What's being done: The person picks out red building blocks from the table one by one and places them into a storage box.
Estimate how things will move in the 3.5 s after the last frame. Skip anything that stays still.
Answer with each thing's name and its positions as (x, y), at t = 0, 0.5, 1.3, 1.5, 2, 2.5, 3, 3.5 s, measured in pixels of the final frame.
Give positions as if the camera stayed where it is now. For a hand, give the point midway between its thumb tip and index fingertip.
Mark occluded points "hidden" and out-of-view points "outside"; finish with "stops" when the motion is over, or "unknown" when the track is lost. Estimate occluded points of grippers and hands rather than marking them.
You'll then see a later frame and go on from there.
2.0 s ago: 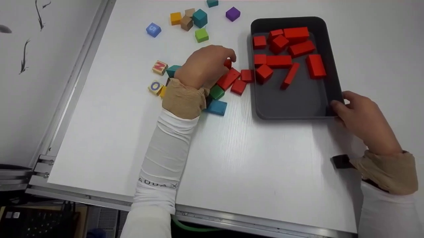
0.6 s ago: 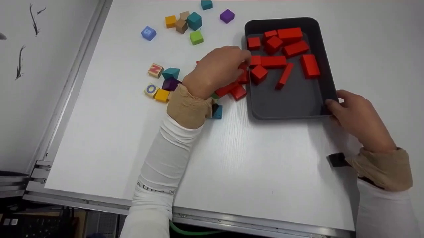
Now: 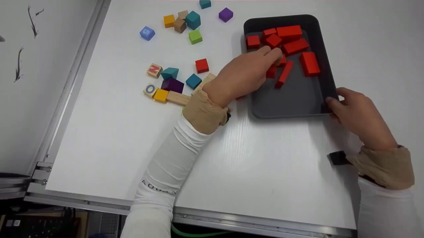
left hand: (274, 70) (275, 80) (274, 86) (276, 86) (274, 73) (252, 54) (221, 56) (211, 61)

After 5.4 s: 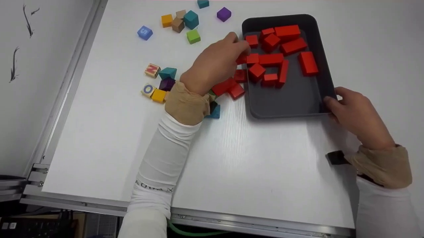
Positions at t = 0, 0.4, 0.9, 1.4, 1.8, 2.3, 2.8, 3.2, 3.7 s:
red cube: (242, 59) (259, 64) (281, 71) (304, 77) (300, 79) (294, 81) stops
left hand: (246, 62) (287, 84) (319, 67) (305, 76) (299, 79) (317, 68) (299, 56) (258, 49) (243, 71)

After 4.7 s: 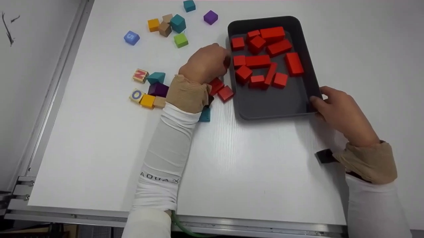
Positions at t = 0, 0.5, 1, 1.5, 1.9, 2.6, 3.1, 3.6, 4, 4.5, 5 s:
red cube: (227, 62) (221, 59) (239, 53) hidden hidden hidden hidden (284, 102) stops
left hand: (230, 68) (226, 67) (244, 57) (268, 65) (289, 91) (290, 103) (291, 101) (278, 83) (248, 71) (222, 83) (222, 88)

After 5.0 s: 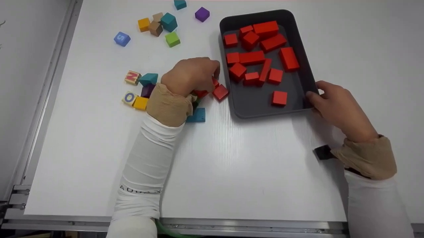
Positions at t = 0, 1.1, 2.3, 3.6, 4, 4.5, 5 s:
long red rectangular block: (205, 89) (249, 71) (274, 89) (265, 88) stops
left hand: (217, 87) (252, 72) (279, 86) (224, 74) (226, 88) (223, 89) (227, 57)

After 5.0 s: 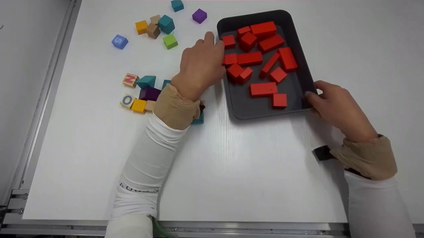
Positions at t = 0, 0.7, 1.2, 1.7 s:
left hand: (224, 58) (251, 67) (252, 88) (243, 92)

